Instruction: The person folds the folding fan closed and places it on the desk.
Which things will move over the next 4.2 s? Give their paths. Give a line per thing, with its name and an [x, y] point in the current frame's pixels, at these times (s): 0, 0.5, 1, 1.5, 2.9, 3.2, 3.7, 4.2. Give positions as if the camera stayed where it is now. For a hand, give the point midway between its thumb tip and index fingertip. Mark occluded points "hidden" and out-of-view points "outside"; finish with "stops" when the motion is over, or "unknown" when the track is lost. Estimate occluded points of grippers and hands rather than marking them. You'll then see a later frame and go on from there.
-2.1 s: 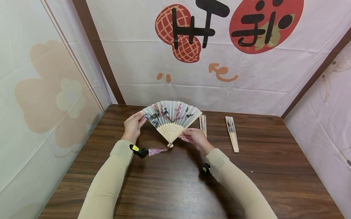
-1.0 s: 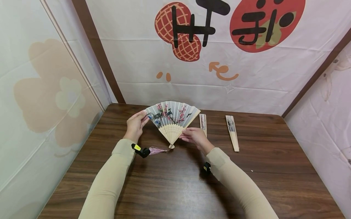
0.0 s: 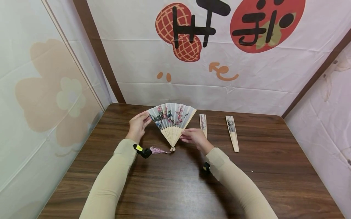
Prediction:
left hand: [141, 112] [142, 112] [143, 111] [144, 112] [146, 113] [147, 113] [148, 113] [151, 112]

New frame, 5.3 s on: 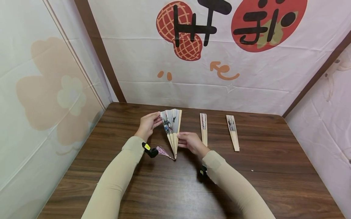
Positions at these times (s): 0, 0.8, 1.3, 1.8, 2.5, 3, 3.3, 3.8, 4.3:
left hand: [153, 113] [155, 112] [157, 112] [157, 111] [159, 112] [159, 113] [160, 113] [159, 112] [161, 116]

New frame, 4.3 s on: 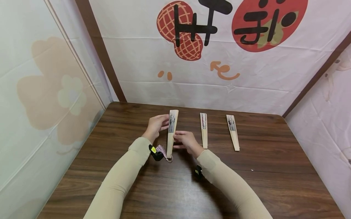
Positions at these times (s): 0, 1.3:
floral folding fan with pink tassel: [172, 131] [173, 124]
left hand: [161, 115] [164, 123]
right hand: [166, 134] [168, 124]

